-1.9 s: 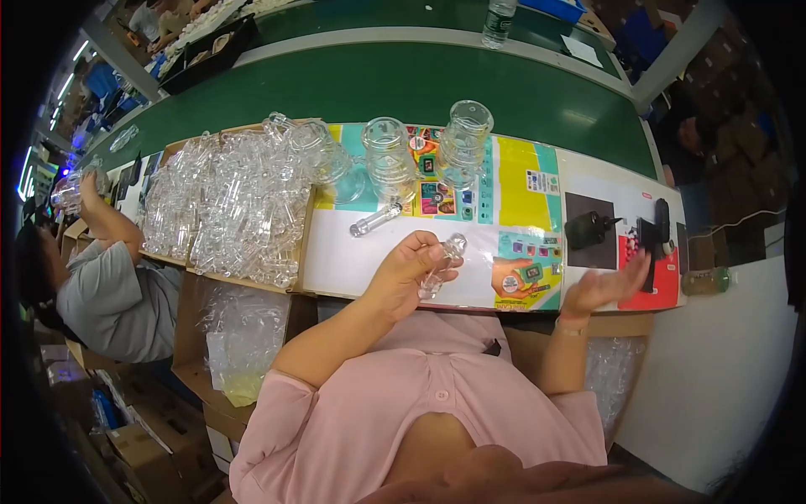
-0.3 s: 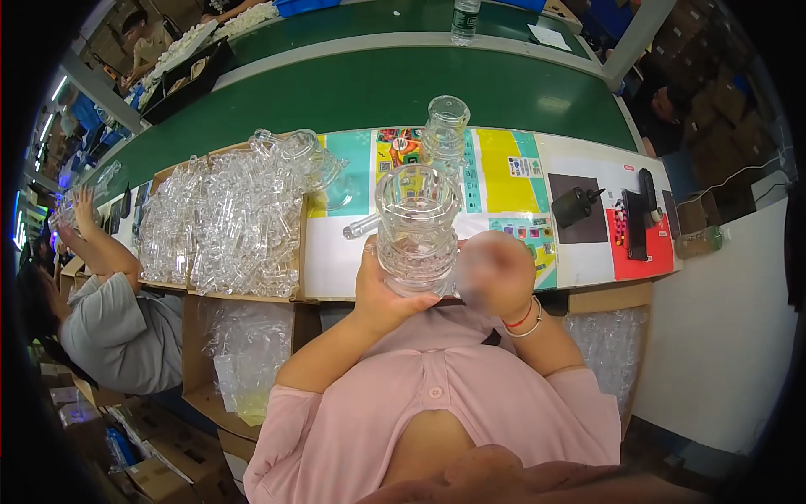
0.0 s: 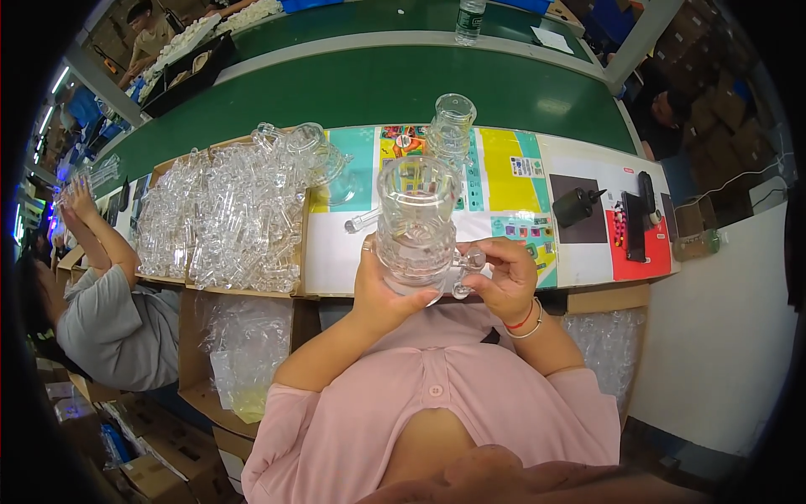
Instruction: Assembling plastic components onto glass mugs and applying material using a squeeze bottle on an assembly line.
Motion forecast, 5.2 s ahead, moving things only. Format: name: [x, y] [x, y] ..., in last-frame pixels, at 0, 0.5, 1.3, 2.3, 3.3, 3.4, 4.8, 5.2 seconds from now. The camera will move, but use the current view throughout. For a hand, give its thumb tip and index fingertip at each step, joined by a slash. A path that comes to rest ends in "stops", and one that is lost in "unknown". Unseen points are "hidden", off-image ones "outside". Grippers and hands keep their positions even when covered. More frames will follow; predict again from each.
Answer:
clear glass mug: [417, 227] [440, 286] [320, 252] [336, 256] [460, 370] [454, 378] [295, 96] [295, 96]
clear plastic tube: [467, 272] [434, 259] [385, 239] [302, 292] hidden hidden hidden hidden
clear plastic tube: [364, 222] [364, 222] hidden [383, 222] hidden hidden hidden hidden
left hand: [431, 295]/[393, 229] [425, 344]/[421, 263] [349, 307]/[331, 247] [336, 298]/[306, 249] [412, 382]/[428, 335] [415, 387]/[435, 348] [269, 96]/[266, 73] [271, 138]/[272, 123]
right hand: [463, 285]/[480, 243] [514, 303]/[477, 228] [413, 275]/[399, 216] [406, 230]/[398, 210] [473, 340]/[408, 304] [477, 355]/[412, 322] [347, 307]/[347, 317] [398, 259]/[384, 217]

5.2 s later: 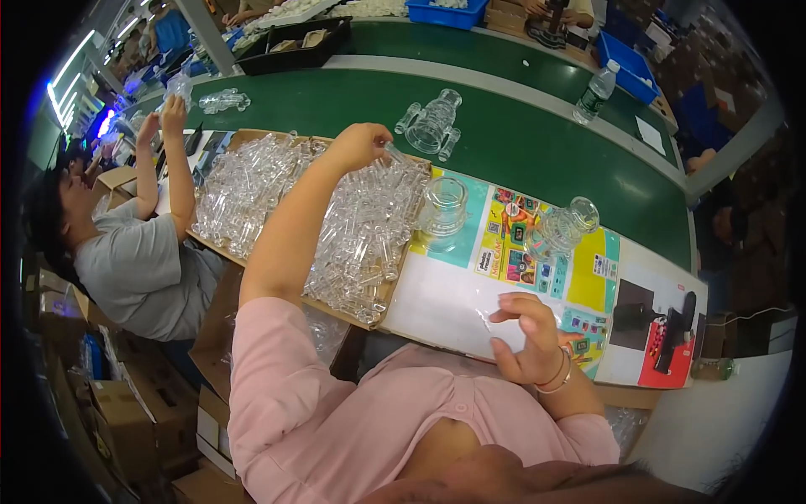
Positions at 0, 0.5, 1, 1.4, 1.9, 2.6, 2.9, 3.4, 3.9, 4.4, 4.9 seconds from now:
black squeeze bottle: [633, 319] [633, 319] [633, 319] [639, 309] [643, 319] [596, 355] [574, 354] [642, 374] [615, 422] [595, 435] [598, 429]
clear plastic tube: hidden hidden hidden hidden [243, 183] [489, 302] [455, 293] [504, 349] [513, 352] [518, 363] [513, 364]
clear plastic tube: [394, 154] [339, 159] hidden hidden hidden hidden hidden hidden hidden hidden hidden
left hand: [384, 156]/[388, 140] [329, 161]/[323, 140] [373, 232]/[353, 225] [254, 200]/[242, 200] [255, 183]/[246, 177] [484, 308]/[493, 291] [447, 305]/[446, 289] [488, 361]/[500, 342] [490, 376]/[481, 362] [494, 387]/[490, 375] [488, 387]/[488, 383]
right hand: [500, 339]/[524, 318] [650, 336]/[669, 330] [644, 319]/[664, 319] [632, 301]/[649, 297] [633, 305]/[635, 301] [578, 345]/[597, 322] [562, 358]/[579, 331] [651, 358]/[646, 331] [631, 404]/[619, 356] [590, 424]/[596, 383] [599, 415]/[597, 379]

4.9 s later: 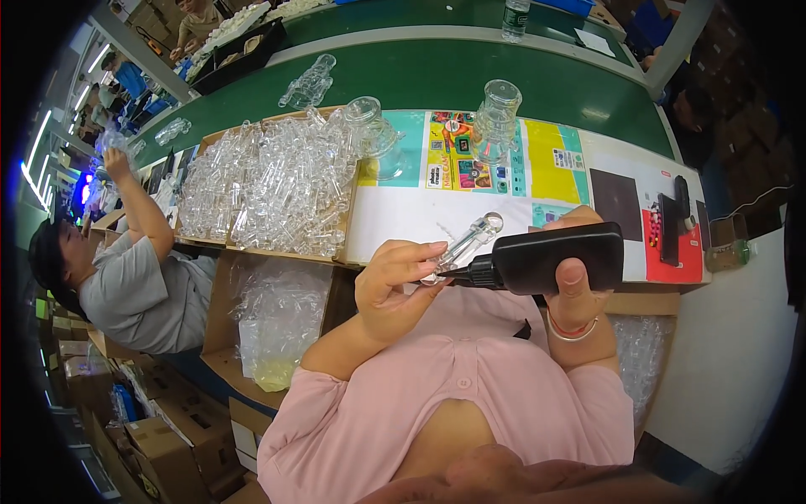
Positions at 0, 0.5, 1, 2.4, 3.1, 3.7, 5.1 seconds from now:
black squeeze bottle: [549, 261] [530, 324] [523, 340] [555, 203] [555, 211] [557, 215] [565, 263]
clear plastic tube: [462, 247] [454, 254] [443, 269] [463, 159] [511, 199] stops
clear plastic tube: hidden hidden hidden hidden hidden [387, 215] [481, 238]
left hand: [446, 281]/[430, 265] [442, 280]/[437, 259] [442, 292]/[430, 254] [458, 172]/[448, 152] [320, 177]/[305, 174] [372, 209]/[364, 193] [461, 268]/[443, 244]
right hand: [566, 266]/[552, 229] [509, 349]/[537, 302] [509, 363]/[534, 327] [575, 193]/[564, 188] [574, 199]/[561, 196] [574, 202]/[561, 200] [585, 275]/[572, 228]

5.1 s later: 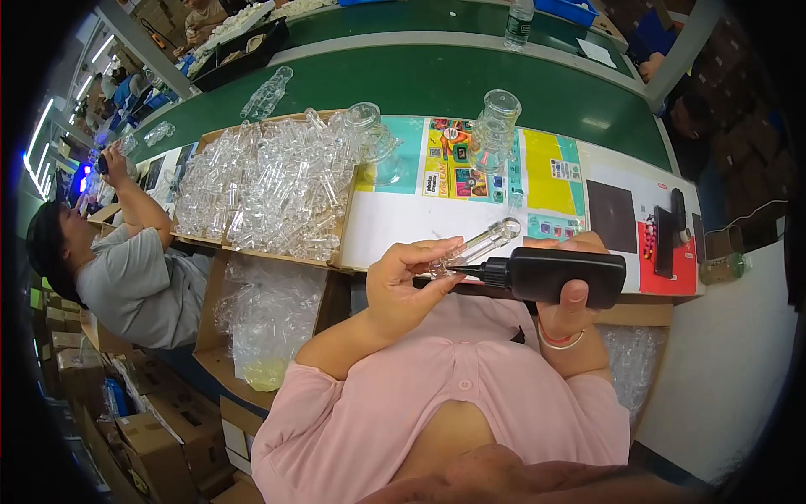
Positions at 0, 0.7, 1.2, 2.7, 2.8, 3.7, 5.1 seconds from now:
black squeeze bottle: [558, 276] [550, 285] [547, 303] [502, 346] [498, 346] [612, 228] [637, 216]
clear plastic tube: [476, 248] [472, 248] [468, 248] [467, 247] [463, 244] [479, 250] [563, 235]
left hand: [455, 278]/[437, 253] [453, 285]/[438, 262] [449, 277]/[444, 254] [444, 276]/[438, 249] [442, 273]/[439, 247] [463, 246]/[454, 222] [492, 173]/[473, 123]
right hand: [577, 289]/[566, 241] [559, 295]/[555, 254] [535, 315]/[553, 272] [489, 364]/[508, 346] [488, 363]/[503, 346] [614, 236]/[609, 226] [588, 216]/[579, 201]

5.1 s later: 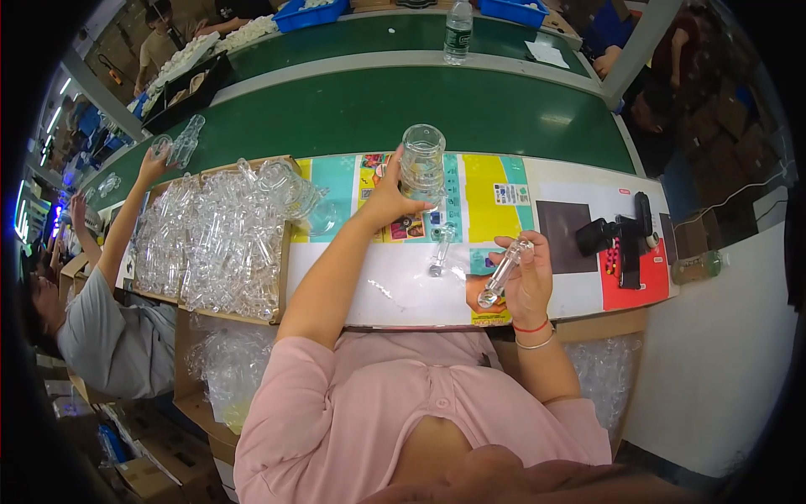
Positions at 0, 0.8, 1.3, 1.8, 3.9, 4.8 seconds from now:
clear glass mug: [423, 166] [391, 280] [391, 323] [399, 455] [339, 335] [304, 293]
clear plastic tube: [441, 252] [441, 252] [441, 252] [441, 252] [418, 353] hidden
clear plastic tube: [505, 272] [452, 317] [450, 345] hidden hidden hidden
left hand: [430, 207]/[407, 154] [401, 335]/[377, 261] [412, 371]/[389, 280] [407, 427]/[424, 404] [354, 365]/[351, 298] [328, 315]/[330, 259]
right hand: [532, 250]/[523, 232] [472, 317]/[472, 283] [472, 338]/[470, 299] [461, 420]/[408, 390] [420, 366]/[412, 317] [359, 232]/[343, 215]

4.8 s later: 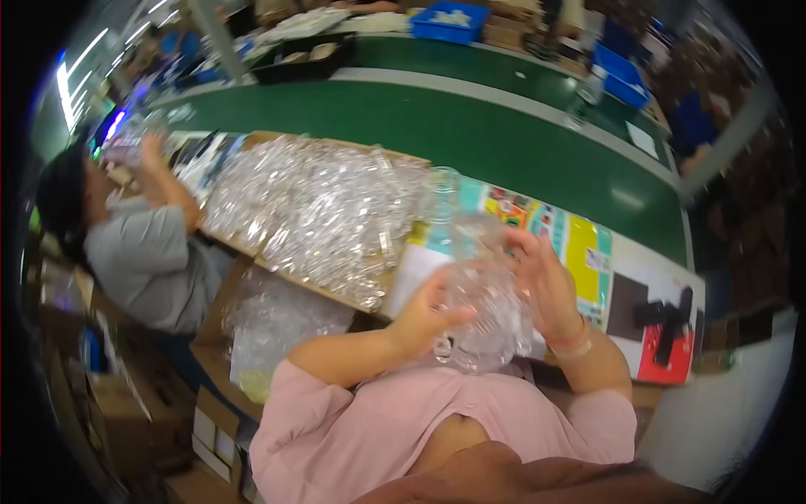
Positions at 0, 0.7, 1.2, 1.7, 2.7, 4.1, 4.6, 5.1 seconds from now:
clear glass mug: [482, 300] [475, 346] [541, 173] [521, 147] stops
black squeeze bottle: [651, 314] [651, 314] [651, 314] [651, 314] [651, 314] [610, 324] [650, 320] [609, 345]
clear plastic tube: hidden hidden hidden hidden [438, 282] [492, 279] [477, 299] [521, 335]
left hand: [475, 324]/[478, 273] [473, 367]/[492, 324] [369, 424]/[392, 376] [316, 272]/[304, 272] [446, 297]/[451, 270] [489, 291]/[496, 263] [467, 311]/[468, 295] [503, 354]/[513, 322]
right hand: [526, 261]/[509, 241] [505, 343]/[511, 297] [578, 208]/[563, 206] [565, 165]/[571, 170] [663, 337]/[678, 352] [603, 346]/[620, 316] [669, 330]/[666, 307] [641, 351]/[621, 318]

